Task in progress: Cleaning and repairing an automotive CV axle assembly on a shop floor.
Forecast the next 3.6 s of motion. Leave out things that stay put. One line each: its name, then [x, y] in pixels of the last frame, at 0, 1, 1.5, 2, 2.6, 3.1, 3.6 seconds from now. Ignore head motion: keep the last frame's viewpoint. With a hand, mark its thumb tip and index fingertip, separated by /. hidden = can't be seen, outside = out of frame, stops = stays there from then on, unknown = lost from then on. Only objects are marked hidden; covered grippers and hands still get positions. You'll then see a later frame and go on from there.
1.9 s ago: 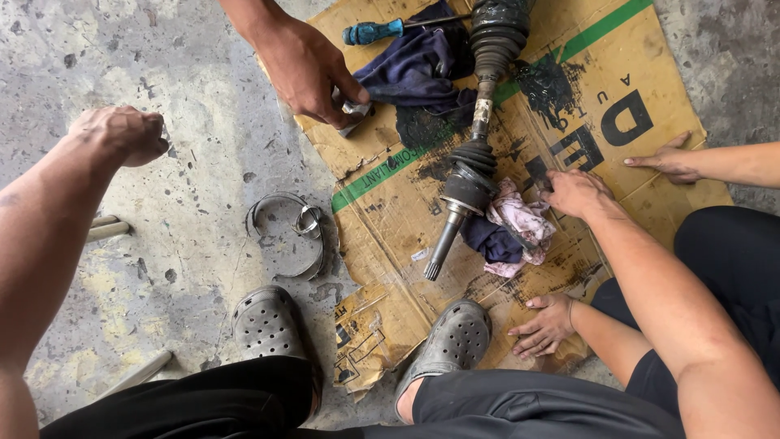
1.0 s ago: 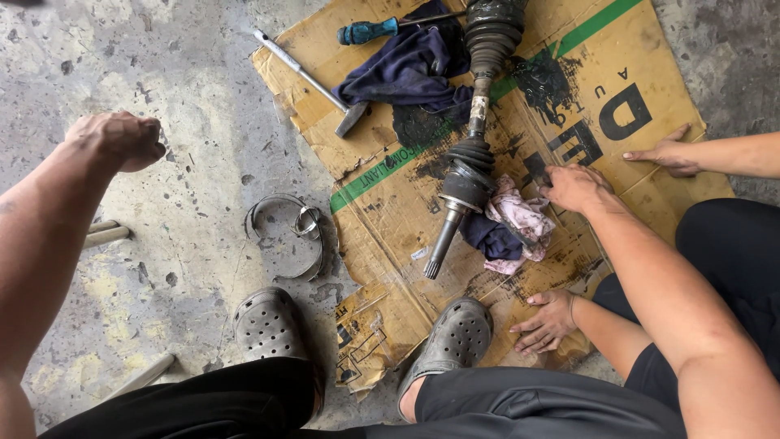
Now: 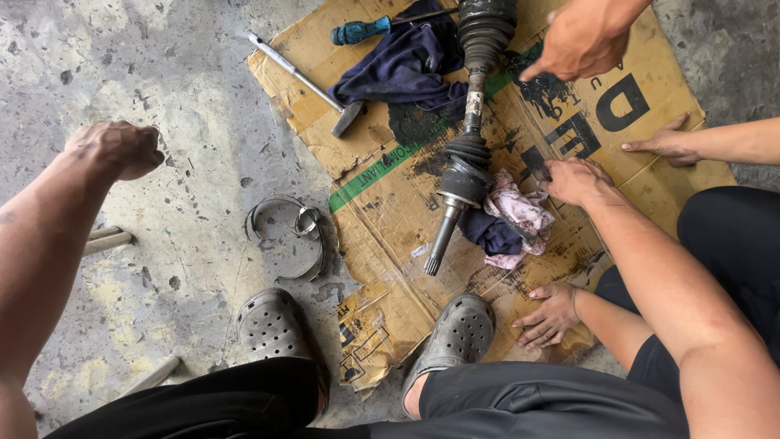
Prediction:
left hand: [155, 154]/[138, 163] [152, 154]/[137, 160] [155, 154]/[139, 161] [156, 156]/[136, 164] [159, 156]/[134, 165] [161, 149]/[141, 153] [177, 148]/[153, 151]
right hand: [543, 187]/[548, 165] [543, 187]/[550, 171] [542, 188]/[549, 174] [541, 188]/[547, 171] [523, 161]/[540, 152] [481, 165]/[495, 119] [481, 153]/[479, 135]

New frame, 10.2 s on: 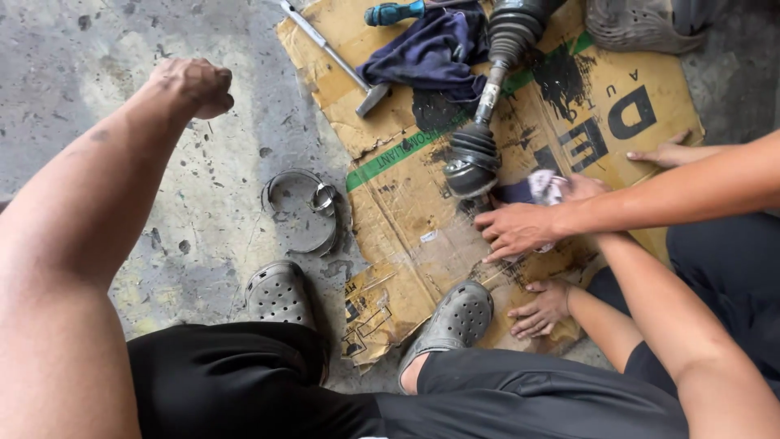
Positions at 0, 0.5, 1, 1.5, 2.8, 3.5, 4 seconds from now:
metal-handled hammer: [338, 60] [338, 60] [366, 74] [357, 63] hidden outside outside
stained pink rag: [547, 191] [566, 197] [524, 243] [511, 256] outside outside outside
left hand: [219, 93]/[202, 101] [231, 66]/[228, 71] [329, 62]/[335, 52] [297, 96]/[293, 91] unknown
right hand: [499, 244]/[495, 241] [506, 252]/[501, 251] [550, 226]/[538, 236] [530, 262]/[549, 267] outside/[598, 24] outside outside

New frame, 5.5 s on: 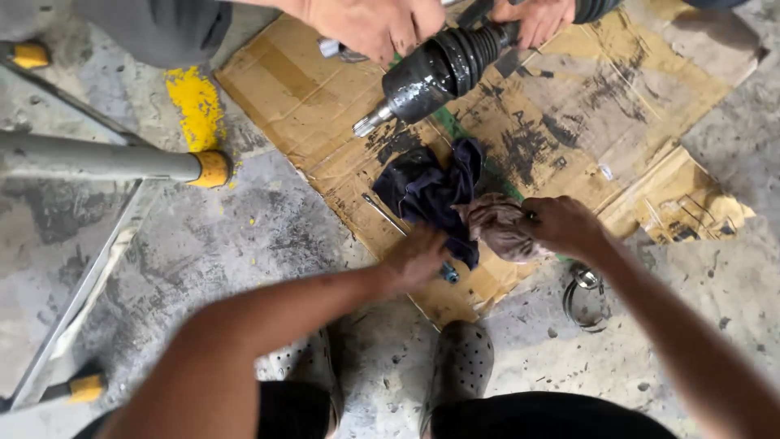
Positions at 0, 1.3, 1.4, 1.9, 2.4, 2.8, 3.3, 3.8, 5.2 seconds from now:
stained pink rag: [502, 227] [487, 230] stops
left hand: [433, 260]/[435, 246] [291, 248]/[286, 235] [290, 248]/[285, 238] [292, 246]/[287, 239] [293, 249]/[288, 241] [294, 249]/[290, 242] stops
right hand: [517, 227]/[521, 222] [506, 229]/[505, 233] stops

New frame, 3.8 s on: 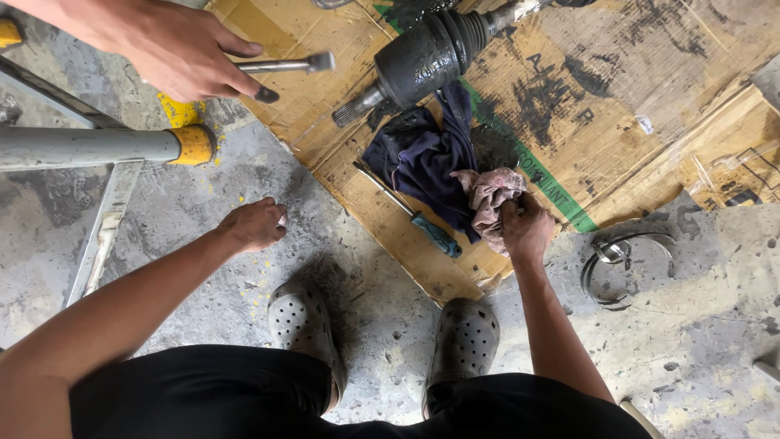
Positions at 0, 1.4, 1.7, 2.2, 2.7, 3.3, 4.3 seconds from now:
stained pink rag: [491, 201] [489, 201] [494, 201] [556, 205] [497, 157] [507, 154] [507, 154]
left hand: [284, 232]/[283, 218] [286, 232]/[284, 224] [288, 219]/[286, 213] [279, 208]/[277, 195] [281, 221]/[279, 209] [269, 234]/[269, 219] [263, 239]/[263, 229]
right hand: [515, 203]/[511, 205] [512, 198]/[511, 208] [514, 200]/[513, 204] [605, 221]/[593, 211] [534, 212]/[547, 194] [520, 183]/[534, 159] [555, 146]/[566, 131]

